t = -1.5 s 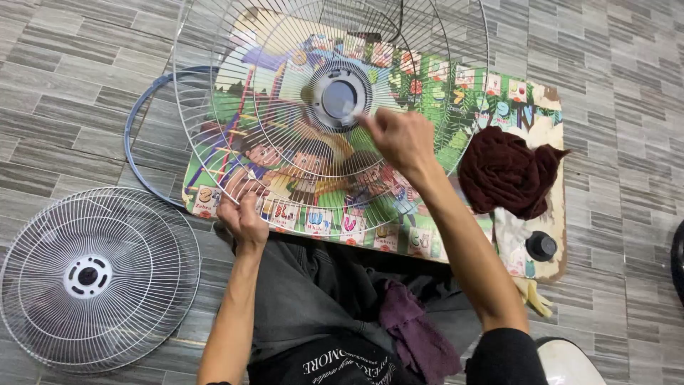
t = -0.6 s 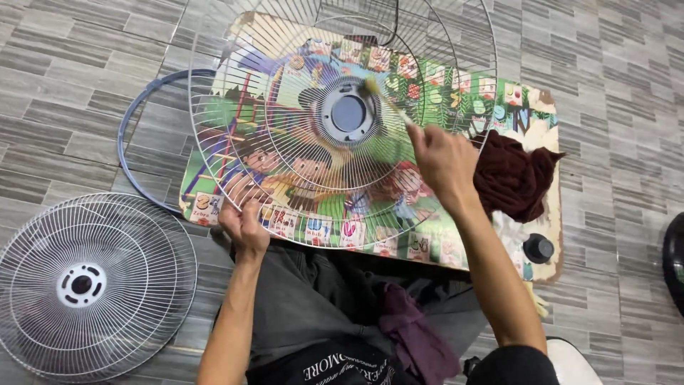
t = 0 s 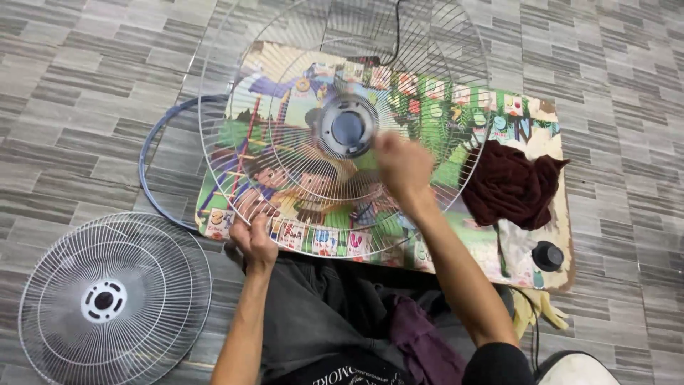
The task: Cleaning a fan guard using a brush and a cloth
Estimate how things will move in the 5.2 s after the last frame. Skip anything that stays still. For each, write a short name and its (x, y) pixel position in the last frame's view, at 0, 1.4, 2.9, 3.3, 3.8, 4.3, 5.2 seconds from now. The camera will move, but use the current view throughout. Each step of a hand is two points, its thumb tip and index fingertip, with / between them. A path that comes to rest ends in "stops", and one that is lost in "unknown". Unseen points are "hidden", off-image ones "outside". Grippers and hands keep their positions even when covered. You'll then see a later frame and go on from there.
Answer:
wire fan guard with blue-grey hub: (347, 126) (344, 117) (343, 124) (342, 125) (340, 123) (341, 119) (333, 129)
small brush with white handle: (369, 126) (327, 108) (327, 81) (283, 113) (303, 125) (294, 106) (299, 150)
left hand: (262, 219)/(267, 212) (265, 219)/(263, 200) (267, 213)/(274, 210) (267, 217)/(268, 205) (265, 212)/(275, 207) (266, 213)/(274, 209) (269, 205)/(277, 208)
right hand: (376, 143)/(385, 150) (325, 112)/(339, 125) (332, 98)/(349, 104) (295, 123)/(313, 127) (309, 128)/(319, 129) (307, 120)/(327, 122) (299, 159)/(326, 169)

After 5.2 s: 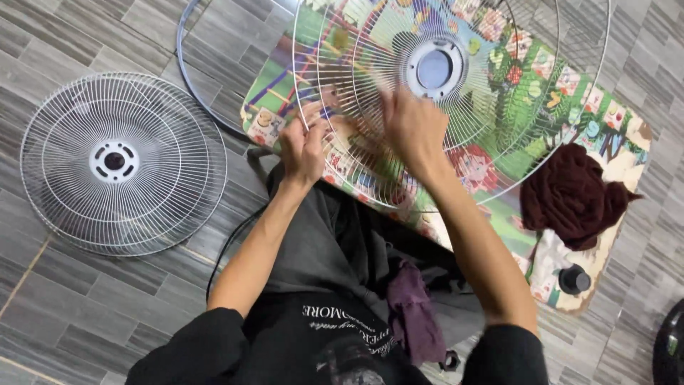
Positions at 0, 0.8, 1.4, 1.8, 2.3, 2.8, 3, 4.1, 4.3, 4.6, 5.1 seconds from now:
wire fan guard with blue-grey hub: (434, 68) (433, 63) (432, 59) (434, 62) (436, 60) (435, 62) (438, 60) (436, 42) (446, 42) (442, 45) (448, 48)
small brush with white handle: (376, 77) (374, 72) (367, 139) (381, 116) (362, 155) (378, 168) (360, 126) (436, 185) (415, 199) (409, 187) (379, 172)
left hand: (325, 126)/(330, 132) (330, 119)/(330, 129) (324, 120)/(332, 126) (325, 120)/(332, 126) (326, 118)/(336, 120) (322, 117)/(327, 116) (323, 117)/(327, 109) (327, 156)/(327, 146) (338, 147)/(334, 129) stops
right hand: (374, 88)/(393, 112) (378, 89)/(399, 109) (374, 156)/(394, 170) (385, 130)/(405, 153) (369, 171)/(386, 191) (383, 181)/(403, 203) (374, 147)/(387, 170) (439, 202)/(448, 227) (420, 207)/(427, 228) (413, 203)/(419, 222) (386, 191)/(394, 214)

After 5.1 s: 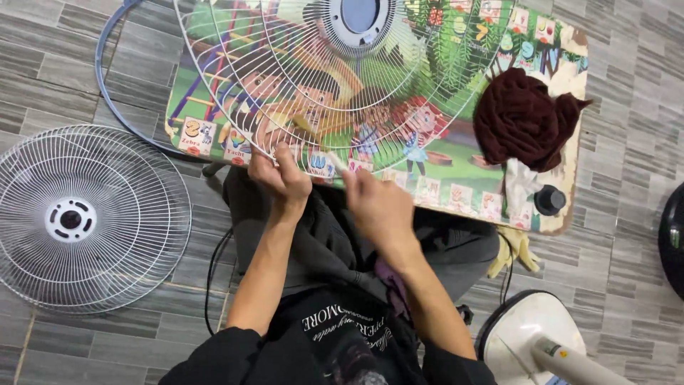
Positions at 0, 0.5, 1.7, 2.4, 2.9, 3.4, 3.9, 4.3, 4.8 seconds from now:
small brush with white handle: (332, 156) (345, 179) (384, 179) (350, 187) (425, 148) (405, 158) (385, 159) (430, 126) (418, 130)
left hand: (281, 147)/(272, 125) (284, 142)/(273, 126) (282, 146)/(269, 125) (281, 149)/(268, 118) (279, 144)/(271, 128) (277, 144)/(269, 124) (274, 143)/(266, 122) (274, 145)/(263, 123) (273, 146)/(254, 123)
right hand: (343, 174)/(359, 192) (353, 191)/(370, 208) (393, 190)/(403, 205) (355, 191)/(370, 210) (437, 164)/(457, 179) (413, 174)/(429, 184) (397, 174)/(413, 188) (437, 146)/(450, 167) (421, 144)/(436, 166)

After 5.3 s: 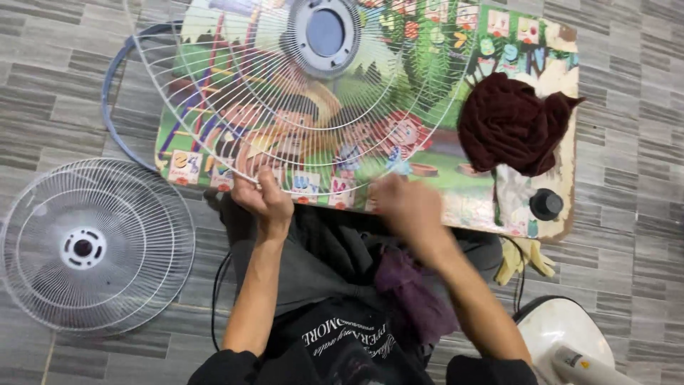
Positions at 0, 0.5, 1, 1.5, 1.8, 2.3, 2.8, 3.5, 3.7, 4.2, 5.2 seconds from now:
wire fan guard with blue-grey hub: (324, 33) (332, 35) (335, 36) (329, 42) (330, 43) (327, 44) (335, 49) (344, 45) (340, 47) (345, 44) (350, 48)
small brush with white handle: (372, 178) (311, 178) (311, 160) (333, 163) (315, 176) (327, 173) (325, 165) (405, 108) (375, 135) (359, 120) (367, 108)
left hand: (267, 169)/(253, 148) (271, 168)/(267, 152) (274, 172)/(269, 157) (270, 172)/(267, 159) (270, 170)/(266, 157) (267, 172)/(261, 155) (272, 170)/(263, 152) (274, 174)/(266, 160) (273, 176)/(265, 159) (272, 177)/(264, 160) (267, 182)/(263, 169)
right hand: (379, 199)/(397, 192) (327, 189)/(346, 196) (324, 177)/(346, 191) (340, 179)/(360, 194) (327, 192)/(350, 204) (331, 184)/(351, 196) (331, 176)/(352, 191) (409, 127)/(425, 147) (381, 143)/(395, 146) (367, 119)/(389, 129) (389, 106)/(413, 111)

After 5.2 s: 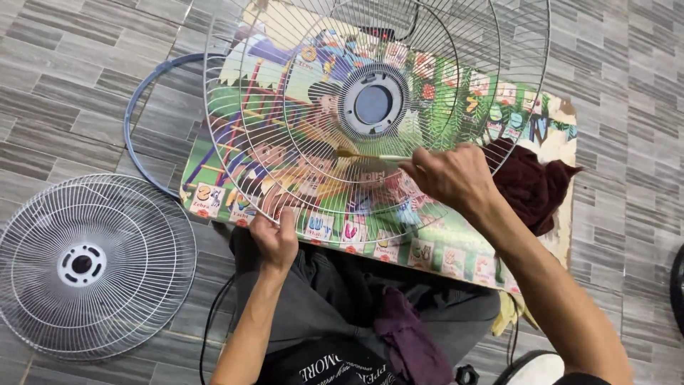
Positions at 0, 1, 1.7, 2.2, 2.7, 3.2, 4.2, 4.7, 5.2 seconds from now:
wire fan guard with blue-grey hub: (373, 103) (372, 112) (362, 112) (355, 110) (367, 116) (397, 133) (388, 131) (387, 125) (390, 124)
small brush with white handle: (387, 157) (442, 94) (416, 80) (421, 77) (449, 81) (472, 115) (472, 173) (461, 185) (482, 150)
left hand: (283, 216)/(281, 204) (294, 214)/(289, 198) (287, 218)/(282, 202) (274, 222)/(267, 208) (288, 213)/(279, 196) (283, 177)/(291, 160) (282, 172)/(290, 152) (276, 170)/(284, 148) (278, 170)/(284, 147)
right hand: (408, 157)/(429, 164) (436, 114)/(442, 136) (414, 96)/(414, 119) (412, 99)/(408, 121) (450, 100)/(460, 121) (492, 118)/(517, 138) (496, 187)/(503, 181) (492, 197)/(503, 200) (502, 160)/(509, 166)

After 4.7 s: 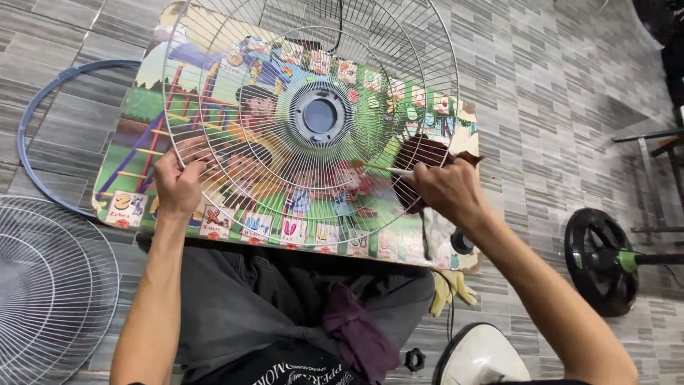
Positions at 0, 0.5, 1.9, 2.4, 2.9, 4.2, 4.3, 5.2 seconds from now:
small brush with white handle: (393, 170) (408, 137) (385, 138) (379, 138) (348, 134) (398, 157) (387, 161) (416, 57)
right hand: (420, 178)/(429, 180) (426, 144)/(432, 150) (391, 147)/(404, 156) (385, 149)/(405, 160) (357, 144)/(368, 151) (405, 165)/(421, 168) (393, 175)/(415, 182) (430, 61)/(454, 85)

